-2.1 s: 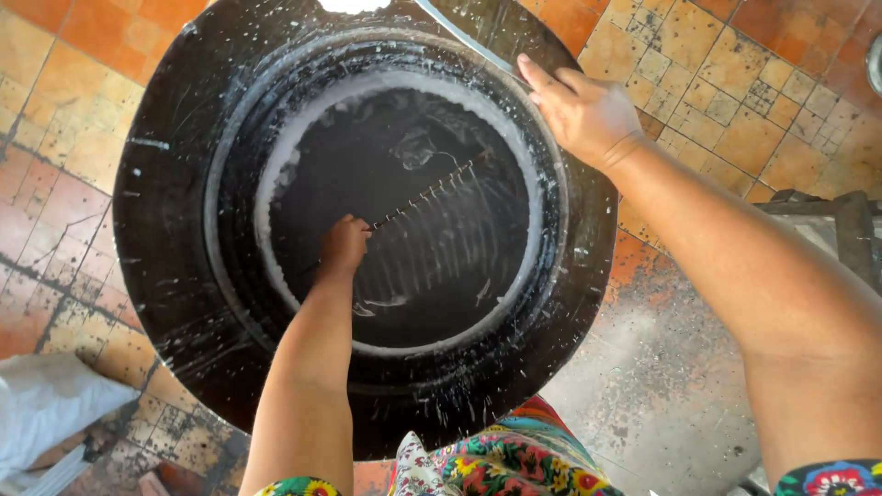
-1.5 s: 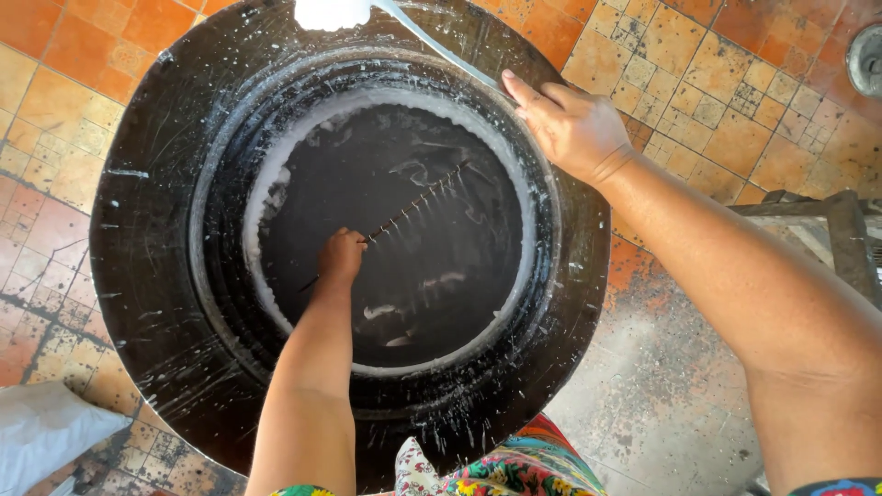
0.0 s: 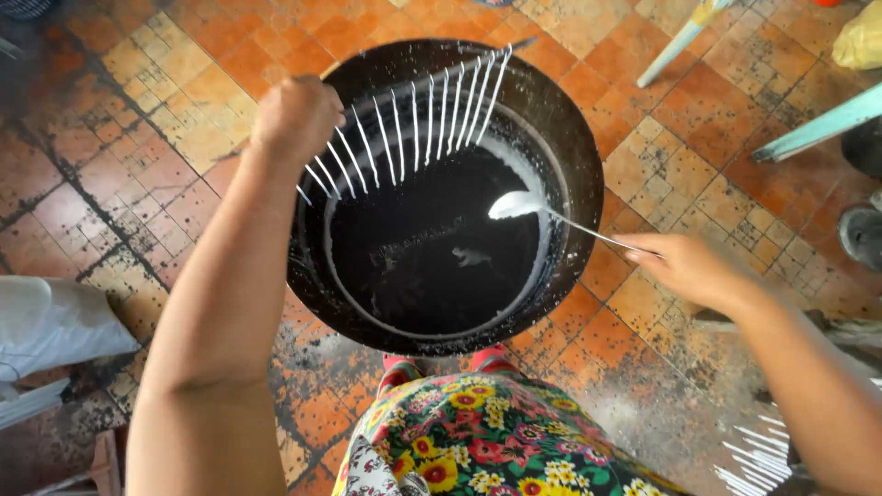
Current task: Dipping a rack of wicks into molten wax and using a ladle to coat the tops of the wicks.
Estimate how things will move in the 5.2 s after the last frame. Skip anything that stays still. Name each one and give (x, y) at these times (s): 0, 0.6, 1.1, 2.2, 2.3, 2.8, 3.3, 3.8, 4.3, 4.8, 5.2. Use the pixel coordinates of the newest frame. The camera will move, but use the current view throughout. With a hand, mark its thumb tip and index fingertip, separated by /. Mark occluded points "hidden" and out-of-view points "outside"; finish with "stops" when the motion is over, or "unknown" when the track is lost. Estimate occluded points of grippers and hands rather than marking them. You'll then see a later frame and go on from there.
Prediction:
wooden rod with a row of white wicks: (386, 94) (402, 103) (390, 107) (446, 244) (441, 246) (441, 251) (425, 210) (412, 138) (403, 123) (404, 104) (403, 126)
wax-coated metal ladle: (565, 220) (522, 251) (473, 165) (524, 275) (521, 276) (514, 278) (525, 259) (531, 248) (458, 221) (497, 221) (466, 273)
left hand: (343, 121)/(339, 118) (338, 128)/(338, 128) (341, 130)/(338, 130) (421, 260)/(415, 258) (422, 259)/(418, 258) (420, 262)/(419, 260) (394, 226)/(391, 224) (355, 160)/(350, 160) (352, 144)/(345, 146) (347, 129)/(346, 128) (358, 143)/(349, 145)
right hand: (636, 258)/(615, 245) (541, 237)/(542, 245) (519, 186)/(506, 180) (571, 296)/(563, 300) (567, 303)/(560, 305) (566, 309)/(556, 309) (585, 285)/(569, 282) (573, 250)/(569, 268) (477, 222)/(486, 232) (536, 222)/(524, 231) (501, 264)/(485, 273)

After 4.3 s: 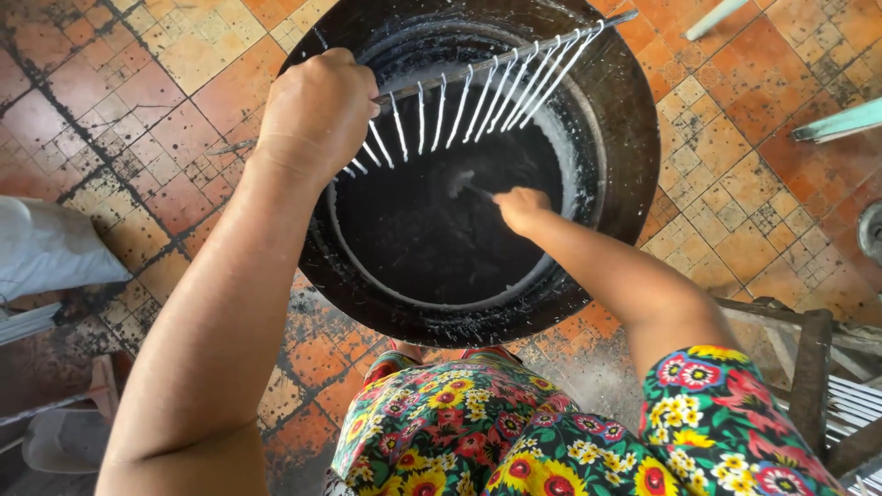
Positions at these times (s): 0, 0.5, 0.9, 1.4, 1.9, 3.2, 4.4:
wooden rod with a row of white wicks: (434, 83) (437, 56) (434, 85) (439, 92) (465, 121) (450, 189) (441, 72)
wax-coated metal ladle: (477, 192) (523, 199) (479, 249) (388, 198) (503, 263) (519, 275) (481, 280)
left hand: (369, 103)/(360, 106) (364, 84)/(363, 81) (376, 101)/(365, 104) (391, 108)/(382, 105) (415, 138)/(406, 139) (426, 205)/(423, 203) (362, 84)/(360, 101)
right hand: (499, 197)/(506, 206) (568, 206)/(551, 213) (519, 244)/(499, 250) (426, 215)/(420, 218) (559, 296)/(539, 284) (577, 334)/(558, 313) (516, 283)/(503, 281)

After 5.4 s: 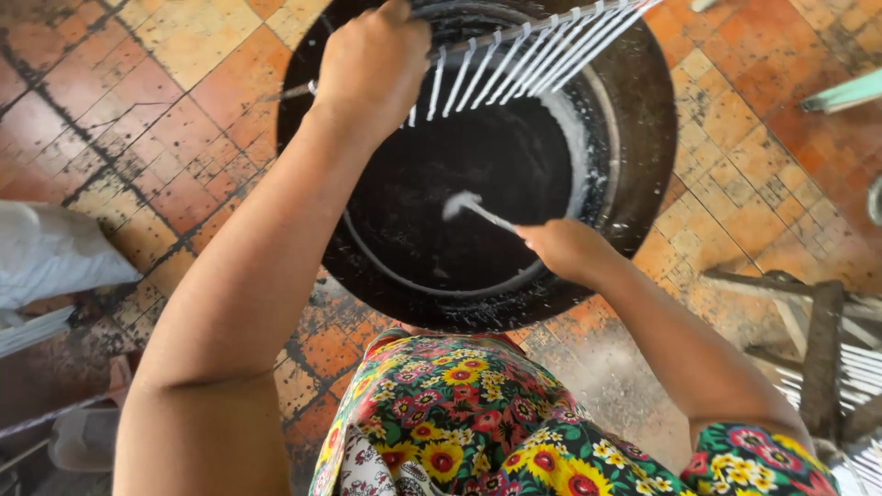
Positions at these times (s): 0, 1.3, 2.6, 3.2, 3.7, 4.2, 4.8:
wooden rod with a row of white wicks: (475, 43) (460, 169) (471, 77) (601, 25) outside outside outside
wax-coated metal ladle: (487, 215) (556, 264) (494, 308) outside outside outside outside
left hand: (386, 62)/(400, 66) (427, 179)/(425, 180) (399, 78)/(404, 71) outside outside outside outside
right hand: (537, 239)/(514, 227) (623, 332)/(602, 302) (465, 396)/(481, 373) outside outside outside outside

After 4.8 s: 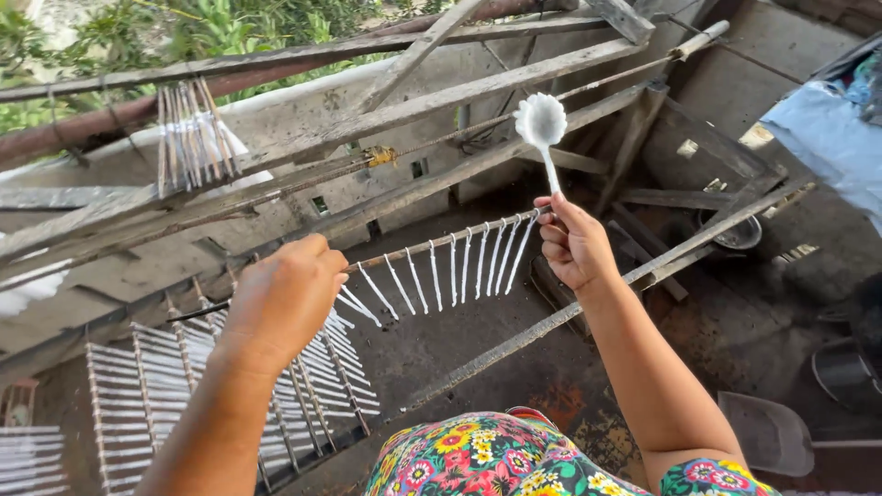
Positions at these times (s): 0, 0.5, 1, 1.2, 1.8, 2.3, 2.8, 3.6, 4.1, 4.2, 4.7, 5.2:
wooden rod with a row of white wicks: (369, 262) (397, 238) (429, 248) (440, 254) (483, 273) (461, 280) (410, 296) (354, 311) stops
wax-coated metal ladle: (549, 165) (580, 133) (588, 128) (584, 127) (560, 144) (573, 160) (537, 179) (510, 192) (507, 193) (505, 191) (499, 196) (490, 203)
left hand: (339, 283)/(331, 285) (379, 247)/(379, 230) (322, 280)/(316, 264) (340, 308)/(339, 289) (403, 357)/(403, 358) (418, 371)/(416, 372) (417, 388)/(418, 388) (401, 393)/(404, 393) (403, 393)/(400, 397) stops
right hand: (557, 193)/(539, 201) (586, 163)/(568, 173) (595, 154)/(585, 165) (592, 154)/(582, 165) (562, 174)/(556, 183) (567, 183)/(579, 164) (544, 228)/(555, 191) (524, 240)/(527, 202) (524, 241)/(525, 203) (523, 241)/(523, 203) (519, 244)/(518, 208) (512, 249)/(509, 212)

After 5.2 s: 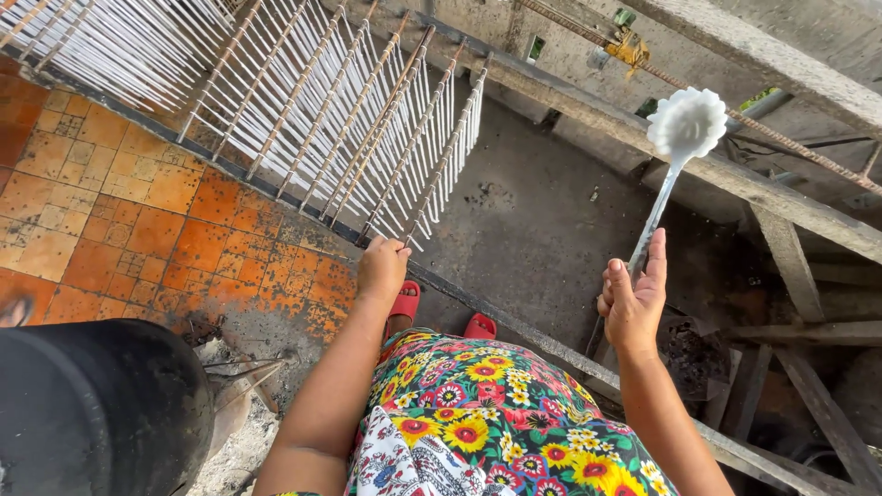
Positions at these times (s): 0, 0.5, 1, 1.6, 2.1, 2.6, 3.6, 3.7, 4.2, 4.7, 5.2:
wax-coated metal ladle: (659, 204) (653, 201) (645, 199) (634, 197) (636, 200) (643, 187) (395, 192) (339, 218) (108, 347) (6, 311) outside
wooden stick with a single wick: (380, 124) (380, 124) (379, 118) (377, 117) (361, 105) (281, 60) outside outside outside outside outside
left hand: (410, 253)/(403, 250) (335, 220)/(332, 221) (344, 219)/(336, 213) (336, 201)/(332, 198) (332, 199)/(329, 197) (233, 161)/(233, 155) outside outside outside outside outside
right hand: (616, 263)/(663, 233) (604, 261)/(654, 233) (594, 260)/(645, 233) (584, 258)/(635, 230) (584, 263)/(637, 236) (597, 256)/(642, 227) (429, 276)/(418, 246) (379, 295)/(368, 265) (178, 396)/(160, 371) (89, 339)/(65, 330) (24, 335)/(8, 326)

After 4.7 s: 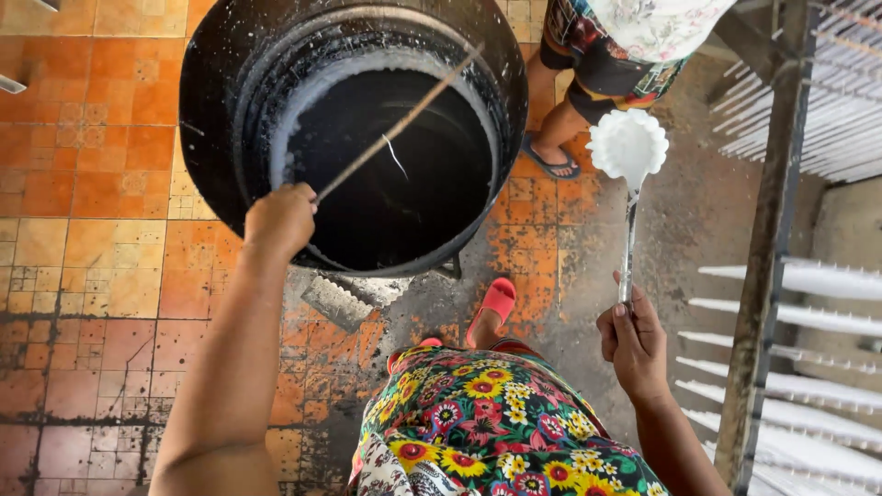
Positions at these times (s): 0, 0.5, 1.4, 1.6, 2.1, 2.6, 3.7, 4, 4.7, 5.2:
wax-coated metal ladle: (630, 220) (617, 171) (591, 196) (587, 187) (595, 176) outside outside outside (611, 65) (654, 283)
wooden stick with a single wick: (386, 138) (399, 134) (399, 148) (401, 147) (390, 130) outside (369, 37) (377, 46) (401, 131) (392, 147)
left hand: (311, 207)/(312, 200) (357, 202)/(359, 201) (362, 203)/(368, 208) (362, 203)/(367, 208) (348, 187)/(348, 195) (214, 86)/(231, 86) (340, 49)/(342, 45) (356, 59)/(356, 47) (342, 170)/(347, 168) (356, 183)/(355, 190)
right hand: (622, 307)/(619, 274) (615, 250)/(610, 221) (562, 269)/(572, 243) (559, 264)/(561, 238) (569, 261)/(579, 229) (537, 66)/(534, 37) outside outside (583, 128)/(603, 102) (608, 318)/(606, 317)

